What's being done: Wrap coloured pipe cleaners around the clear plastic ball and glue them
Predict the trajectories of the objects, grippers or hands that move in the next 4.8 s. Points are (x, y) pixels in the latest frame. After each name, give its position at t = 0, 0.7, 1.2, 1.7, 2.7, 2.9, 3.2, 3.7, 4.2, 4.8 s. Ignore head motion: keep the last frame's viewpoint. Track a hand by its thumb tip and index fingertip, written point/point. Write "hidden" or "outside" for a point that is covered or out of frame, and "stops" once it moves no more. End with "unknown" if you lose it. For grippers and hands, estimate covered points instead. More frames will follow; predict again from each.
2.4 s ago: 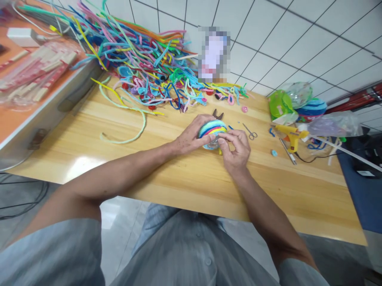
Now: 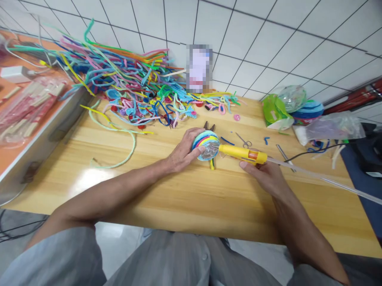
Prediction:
yellow hot glue gun: (245, 154) (238, 157) (236, 158) (235, 159) stops
right hand: (237, 161)/(238, 158) (233, 164)/(232, 160) (232, 165)/(229, 160) stops

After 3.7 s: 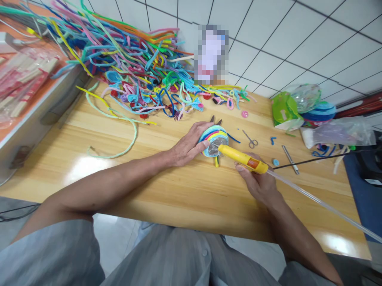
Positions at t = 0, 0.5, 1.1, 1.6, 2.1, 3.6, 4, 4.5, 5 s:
yellow hot glue gun: (244, 158) (244, 158) (244, 159) (245, 159) (244, 159) (304, 135) (288, 133) (283, 134) (283, 134)
right hand: (236, 165)/(235, 161) (236, 164)/(235, 160) (236, 164)/(235, 160) (236, 165)/(235, 161) (235, 165)/(235, 160) (284, 142)/(280, 142) (278, 138)/(278, 139) (273, 150)/(280, 150) (220, 140)/(215, 138)

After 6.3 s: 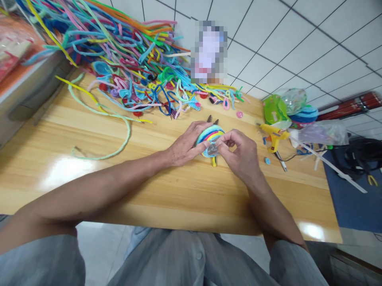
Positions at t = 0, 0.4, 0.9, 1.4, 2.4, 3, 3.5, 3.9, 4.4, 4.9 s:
right hand: (220, 142)/(219, 147) (219, 142)/(220, 147) (217, 141)/(220, 146) (217, 139)/(221, 134) (214, 140)/(219, 134) stops

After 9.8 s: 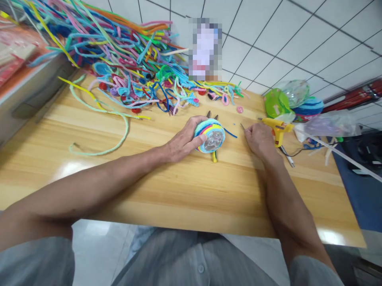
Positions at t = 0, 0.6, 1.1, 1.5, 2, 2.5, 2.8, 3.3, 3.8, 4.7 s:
small metal scissors: (245, 130) (235, 139) (221, 144) (222, 145) (222, 145) (222, 145) (221, 144) (221, 143) (222, 142) (243, 130)
right hand: (246, 130)/(248, 136) (230, 140)/(231, 135) (219, 145)/(214, 144) (220, 145)/(215, 145) (220, 144)/(214, 144) (220, 144)/(215, 144) (220, 144)/(215, 143) (218, 143)/(214, 144) (219, 143)/(214, 139) (240, 122)/(232, 121)

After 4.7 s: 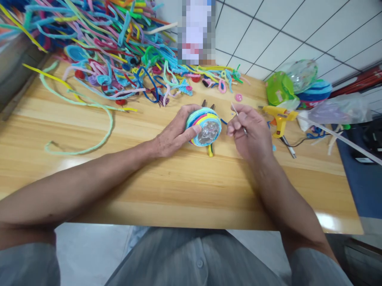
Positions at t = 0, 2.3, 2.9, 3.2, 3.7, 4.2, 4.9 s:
right hand: (237, 110)/(228, 110) (256, 113)/(245, 122) (207, 147)/(220, 123) (195, 144)/(213, 113) (196, 139)/(211, 111) (195, 142)/(211, 112) (192, 142)/(208, 114)

